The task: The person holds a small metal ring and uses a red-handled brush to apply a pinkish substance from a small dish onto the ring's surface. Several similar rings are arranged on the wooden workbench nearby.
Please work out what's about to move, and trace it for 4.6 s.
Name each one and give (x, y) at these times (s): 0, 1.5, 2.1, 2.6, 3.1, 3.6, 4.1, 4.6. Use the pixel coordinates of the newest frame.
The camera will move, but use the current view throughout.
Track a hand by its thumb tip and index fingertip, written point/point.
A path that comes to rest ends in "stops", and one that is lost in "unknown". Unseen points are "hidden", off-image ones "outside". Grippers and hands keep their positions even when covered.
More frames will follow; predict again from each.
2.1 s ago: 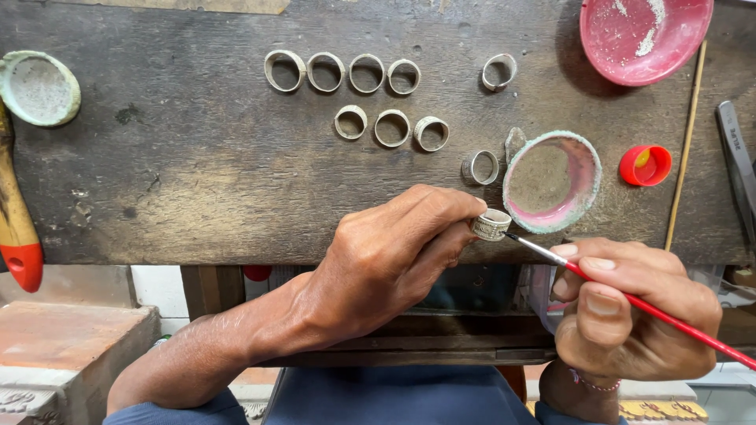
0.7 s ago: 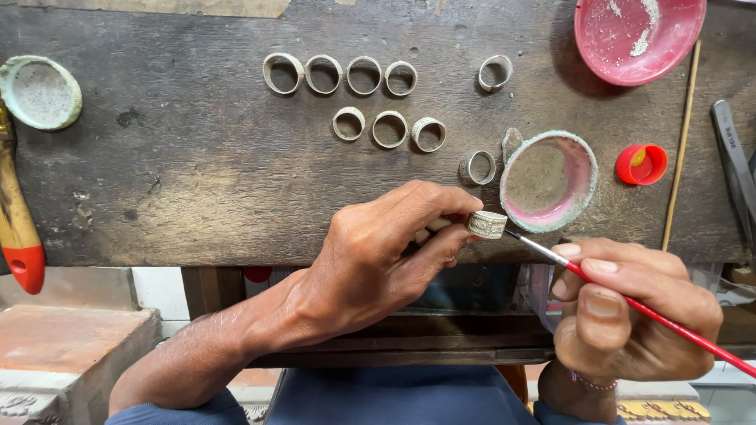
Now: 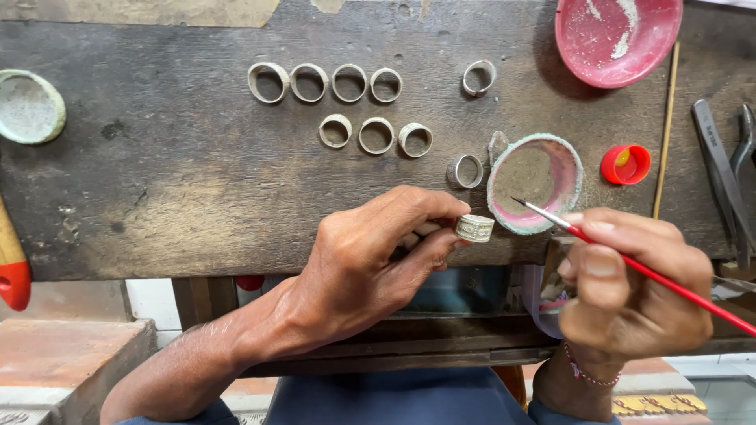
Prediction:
thin red-handled paintbrush: (635, 264) (629, 268) (611, 308) (611, 307) (607, 309) stops
right hand: (596, 238)/(603, 234) (611, 257)/(616, 250) (581, 286)/(592, 282) (576, 289)/(587, 276) (571, 286)/(582, 275) (570, 287)/(577, 279) (572, 291)/(583, 281) (568, 287)/(579, 282)

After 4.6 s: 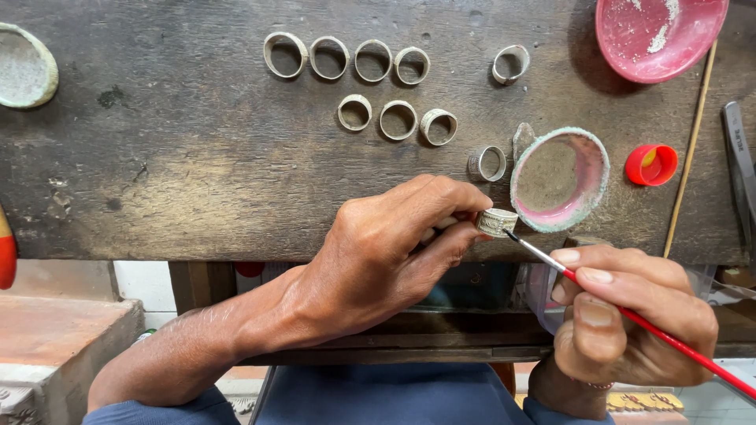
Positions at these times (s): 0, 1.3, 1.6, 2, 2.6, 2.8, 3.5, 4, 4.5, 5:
thin red-handled paintbrush: (632, 315) (653, 274) (651, 271) (648, 267) (643, 298) (639, 301) (636, 301) (638, 299) (648, 272) (671, 266)
left hand: (475, 228)/(480, 215) (483, 229)/(482, 211) (486, 231)/(485, 212) (480, 228)/(482, 213) (478, 231)/(475, 221) (480, 232)/(475, 223) (477, 232)/(476, 223) (474, 232)/(477, 221) (477, 231)/(477, 219) (476, 214)/(481, 193)
right hand: (594, 287)/(604, 282) (605, 238)/(613, 227) (597, 227)/(600, 219) (601, 234)/(607, 223) (611, 277)/(617, 267) (601, 278)/(610, 266) (597, 279)/(601, 264) (604, 277)/(610, 265) (621, 254)/(635, 242) (627, 237)/(629, 231)

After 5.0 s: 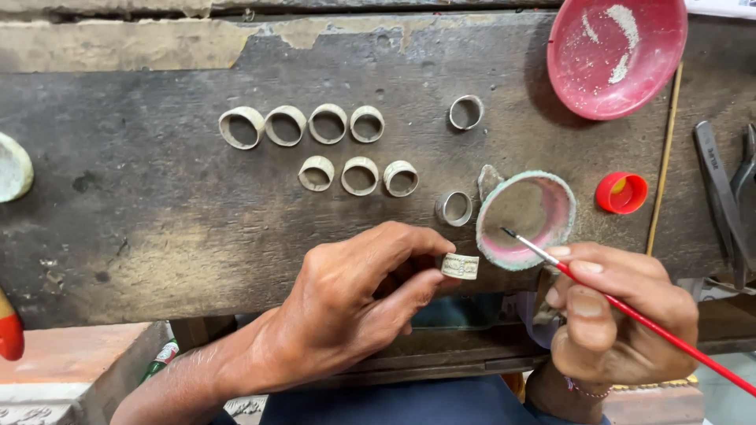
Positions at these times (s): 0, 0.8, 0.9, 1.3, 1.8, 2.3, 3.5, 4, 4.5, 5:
thin red-handled paintbrush: (630, 312) (617, 291) (615, 294) (612, 295) (625, 302) (607, 349) (602, 347) (608, 341) (616, 318) (608, 309)
left hand: (437, 271)/(440, 252) (435, 271)/(439, 250) (435, 272)/(440, 251) (436, 275)/(439, 255) (432, 277)/(432, 267) (436, 284)/(431, 275) (434, 283)/(431, 273) (432, 283)/(433, 275) (434, 273)/(440, 268) (439, 276)/(438, 261)
right hand: (589, 281)/(591, 274) (569, 255)/(571, 252) (565, 257)/(571, 252) (562, 254)/(564, 252) (599, 291)/(605, 279) (572, 323)/(582, 317) (563, 321)/(567, 305) (577, 318)/(583, 309) (573, 281)/(573, 273) (562, 270)/(562, 263)

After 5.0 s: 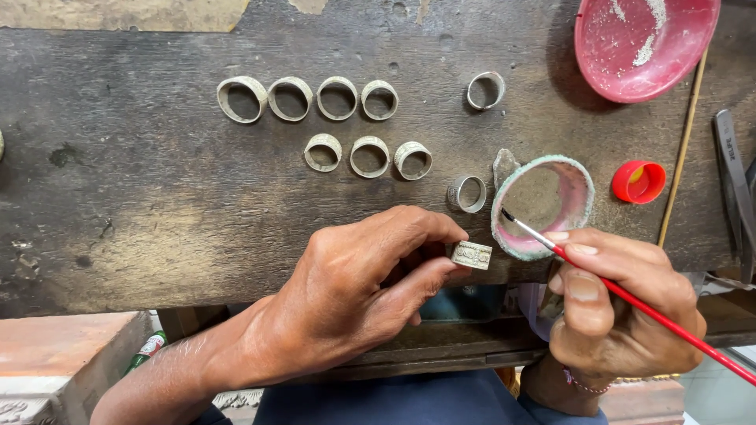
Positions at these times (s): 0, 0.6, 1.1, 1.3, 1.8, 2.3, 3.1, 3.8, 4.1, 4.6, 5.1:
wide patterned silver ring: (471, 255) (468, 261) (466, 262) (466, 261) (465, 261) (466, 261) (466, 260) (466, 261) (467, 272) (457, 253) (456, 258)
thin red-handled paintbrush: (631, 300) (637, 330) (619, 357) (617, 354) (614, 349) (619, 355) (617, 354) (622, 354) (618, 350) (612, 341) (634, 339)
left hand: (457, 263)/(456, 247) (447, 265)/(454, 261) (440, 265)/(453, 262) (443, 265)/(453, 262) (444, 265)/(453, 260) (445, 264)/(454, 259) (445, 262)/(456, 259) (452, 266)/(454, 246) (453, 274)/(460, 256) (445, 256)/(451, 234) (446, 263)/(452, 240)
right hand: (582, 259)/(581, 252) (616, 316)/(622, 301) (584, 327)/(592, 319) (578, 323)/(586, 316) (573, 320)/(581, 313) (583, 326)/(593, 318) (582, 330)/(593, 322) (601, 336)/(609, 323) (611, 335)/(608, 322) (610, 339)/(621, 325) (610, 319)/(620, 298)

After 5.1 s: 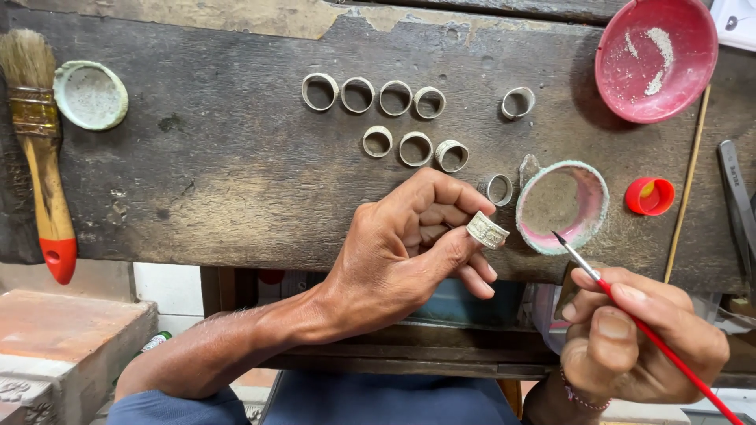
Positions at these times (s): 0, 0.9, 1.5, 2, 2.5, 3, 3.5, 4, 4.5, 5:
wide patterned silver ring: (487, 230) (498, 236) (500, 235) (504, 242) stops
thin red-handled paintbrush: (643, 326) (652, 294) (654, 294) (651, 339) (645, 342) (640, 341) (646, 336) (653, 295) (647, 285) (644, 283)
left hand: (478, 232)/(484, 215) (486, 236)/(493, 222) (487, 236)/(493, 221) (498, 250)/(493, 241) (501, 251)/(495, 241) (495, 251)/(494, 239) (487, 249)/(497, 237) (491, 244)/(498, 228) stops
right hand: (621, 306)/(630, 290) (607, 259)/(613, 253) (625, 274)/(624, 267) (633, 321)/(631, 316) (609, 314)/(620, 308) (602, 310)/(613, 307) (624, 317)/(629, 310) (607, 256)/(614, 245) (605, 248)/(610, 243) (604, 245)/(604, 239)

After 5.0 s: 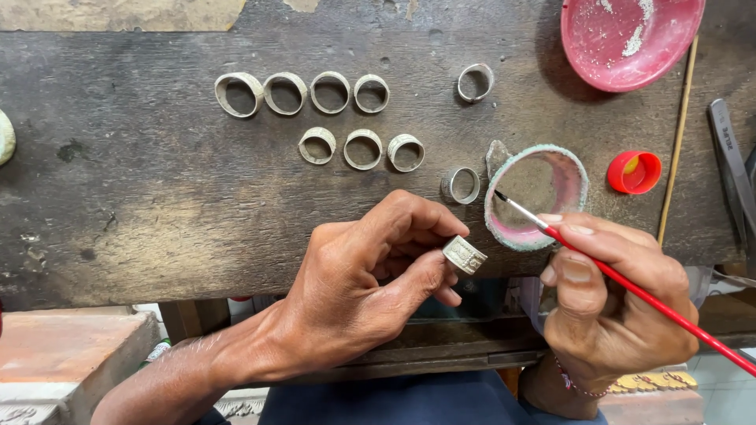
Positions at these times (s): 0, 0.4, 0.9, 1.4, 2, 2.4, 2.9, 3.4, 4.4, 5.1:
thin red-handled paintbrush: (625, 282) (630, 298) (611, 361) (610, 363) (606, 359) (604, 359) (603, 358) (624, 332) (620, 298) (628, 304)
left hand: (455, 256)/(458, 238) (446, 253)/(455, 237) (452, 257)/(450, 240) (455, 257)/(450, 242) (451, 259)/(449, 243) (444, 256)/(450, 243) (444, 258)/(450, 244) (440, 256)/(450, 244) (445, 250)/(452, 238) (444, 247)/(451, 239)
right hand: (578, 242)/(580, 233) (600, 276)/(606, 264) (587, 335)/(593, 330) (573, 330)/(582, 325) (569, 329)/(577, 319) (571, 327)/(578, 321) (571, 329)/(578, 322) (599, 308)/(603, 295) (569, 254)/(572, 244) (597, 282)/(604, 268)

